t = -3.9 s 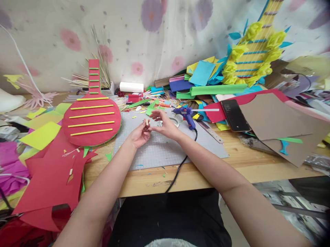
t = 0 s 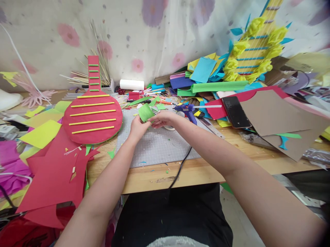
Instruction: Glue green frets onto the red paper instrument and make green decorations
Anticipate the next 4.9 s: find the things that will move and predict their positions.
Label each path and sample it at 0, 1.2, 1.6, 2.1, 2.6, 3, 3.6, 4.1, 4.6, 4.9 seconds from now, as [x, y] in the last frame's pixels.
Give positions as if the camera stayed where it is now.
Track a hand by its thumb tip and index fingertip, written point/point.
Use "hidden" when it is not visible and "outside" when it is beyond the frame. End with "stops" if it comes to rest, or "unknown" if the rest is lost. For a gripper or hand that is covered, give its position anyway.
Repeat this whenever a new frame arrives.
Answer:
green paper sheet: [146, 113] [143, 116] [148, 112] [153, 112] [151, 112] [152, 112] [151, 112] [153, 112] [152, 114] [150, 113]
white-handled scissors: [169, 126] [169, 126] [169, 126] [169, 126] [169, 126] [169, 126] [169, 126] [169, 126] [169, 126] [167, 119]
right hand: [146, 120]/[150, 118] [150, 123]/[152, 124] [150, 118]/[155, 122] [150, 120]/[154, 124] [152, 121]/[156, 125] [151, 120]/[156, 126] [151, 123]/[157, 126] [150, 124]/[153, 126] [157, 119]/[159, 120] [169, 124]/[170, 119]

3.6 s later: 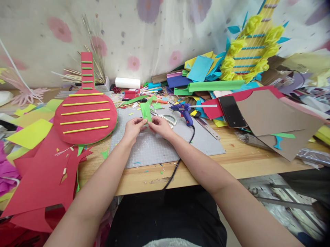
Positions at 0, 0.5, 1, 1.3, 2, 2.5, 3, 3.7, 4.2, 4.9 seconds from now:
white-handled scissors: [168, 119] [168, 119] [168, 119] [162, 119] [166, 125] [162, 125] [164, 125] [171, 118] stops
left hand: [150, 119]/[146, 121] [150, 119]/[147, 119] [147, 118]/[146, 119] [142, 118]/[142, 117] [140, 117]/[140, 116] [145, 120]/[145, 120] [146, 120]/[145, 121] [147, 119]/[146, 118] [149, 120]/[150, 119] [149, 120]/[149, 118]
right hand: [146, 123]/[152, 126] [146, 123]/[149, 126] [153, 119]/[155, 120] [165, 123]/[166, 118] [162, 131]/[168, 127] [156, 131]/[166, 132] [158, 130]/[169, 130] [145, 118]/[146, 115] [146, 120]/[147, 118] [149, 119]/[146, 119]

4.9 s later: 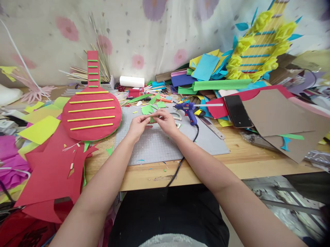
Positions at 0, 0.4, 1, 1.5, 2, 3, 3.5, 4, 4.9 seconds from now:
right hand: [153, 117]/[150, 117] [155, 112]/[157, 112] [151, 117]/[155, 118] [151, 119]/[155, 119] [152, 112]/[154, 119] [152, 117]/[154, 120] [154, 116]/[153, 115] [156, 116]/[155, 115] [153, 115]/[156, 114]

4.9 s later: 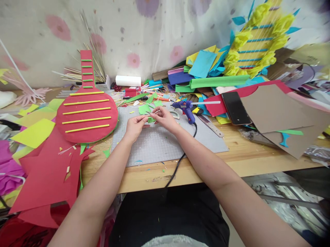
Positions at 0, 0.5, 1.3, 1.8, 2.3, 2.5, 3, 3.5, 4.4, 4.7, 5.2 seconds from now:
right hand: [149, 115]/[153, 113] [148, 117]/[154, 112] [150, 119]/[152, 113] [149, 119]/[152, 114] [148, 120]/[152, 114] [146, 122]/[151, 114] [147, 120]/[154, 114] [146, 120]/[154, 114] [148, 117]/[153, 112] [145, 121]/[151, 113] [146, 121]/[152, 114]

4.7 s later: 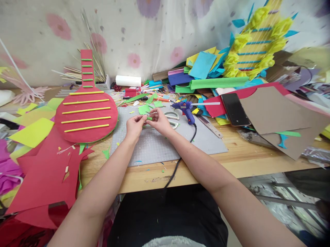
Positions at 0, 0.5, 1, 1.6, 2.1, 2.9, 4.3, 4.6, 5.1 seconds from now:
small green paper fret piece: [149, 119] [150, 118] [142, 115] [140, 114] [140, 113] [141, 114] [144, 119] stops
white-handled scissors: [171, 118] [171, 118] [161, 118] [165, 115] [157, 123] [156, 122] [166, 124] stops
blue hot glue gun: [185, 108] [185, 108] [185, 108] [185, 108] [185, 108] [185, 108] [186, 102] [165, 111] [163, 116]
left hand: [148, 114]/[147, 117] [149, 116]/[149, 117] [140, 114]/[140, 115] [137, 113]/[137, 114] [137, 114]/[137, 114] [139, 114]/[139, 115] [143, 116]/[143, 117] stops
right hand: [145, 121]/[151, 114] [146, 121]/[152, 114] [169, 122]/[169, 116] [166, 121]/[170, 117] [151, 128]/[160, 127] [150, 126]/[160, 126] [180, 105]/[179, 109] [161, 115]/[162, 117] [159, 119]/[162, 121]

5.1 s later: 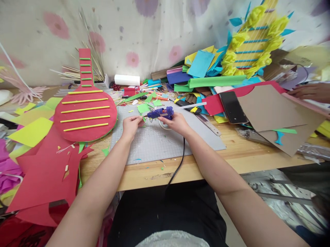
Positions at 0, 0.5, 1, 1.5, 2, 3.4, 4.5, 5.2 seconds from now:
small green paper fret piece: [144, 118] [144, 118] [144, 118] [144, 118] [141, 115] [146, 118] [147, 121] [148, 123]
blue hot glue gun: [162, 114] [162, 113] [162, 114] [162, 115] [178, 104] [184, 107] stops
left hand: [144, 115]/[144, 117] [145, 115]/[144, 117] [145, 115]/[144, 117] [144, 115]/[143, 117] [139, 112]/[138, 113] [148, 114]/[147, 116] [150, 122]/[150, 116] [147, 118]/[144, 114]
right hand: [158, 118]/[161, 119] [159, 118]/[161, 117] [158, 119]/[160, 117] [158, 121]/[158, 116] [173, 108]/[175, 109] [146, 120]/[145, 122] [151, 122]/[150, 124] [152, 124]/[152, 125]

